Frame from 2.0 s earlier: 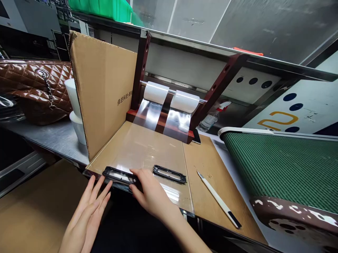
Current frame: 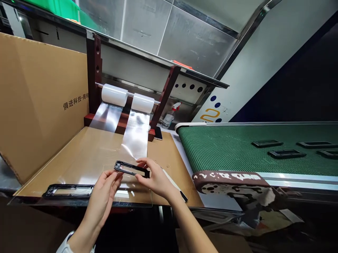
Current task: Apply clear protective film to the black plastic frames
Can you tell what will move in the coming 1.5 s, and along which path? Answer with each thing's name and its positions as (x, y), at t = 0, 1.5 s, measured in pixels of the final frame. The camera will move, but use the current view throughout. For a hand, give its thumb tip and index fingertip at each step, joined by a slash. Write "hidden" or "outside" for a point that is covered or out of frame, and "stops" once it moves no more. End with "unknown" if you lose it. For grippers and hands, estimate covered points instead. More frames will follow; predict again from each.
left hand: (118, 169)/(116, 170) (132, 179)/(127, 173)
right hand: (138, 176)/(136, 162) (133, 182)/(131, 170)

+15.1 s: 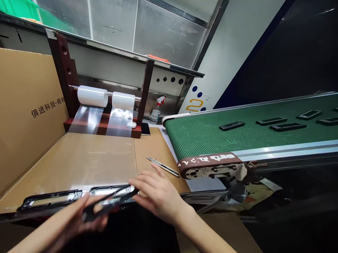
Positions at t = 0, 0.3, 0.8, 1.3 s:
black plastic frame: (110, 202) (118, 172) (113, 177) (112, 176)
left hand: (90, 190)/(108, 199) (101, 148)/(103, 152) (106, 156)/(111, 164) (106, 157)/(111, 165)
right hand: (133, 195)/(129, 182) (133, 174)/(132, 166) (126, 181)/(125, 172) (125, 182)/(125, 172)

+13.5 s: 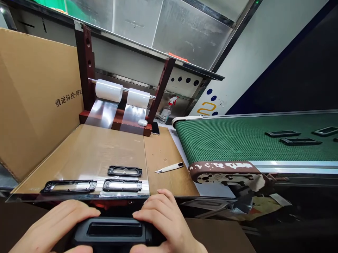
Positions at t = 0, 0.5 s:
black plastic frame: (114, 231) (100, 233)
right hand: outside/(137, 216) outside/(122, 216)

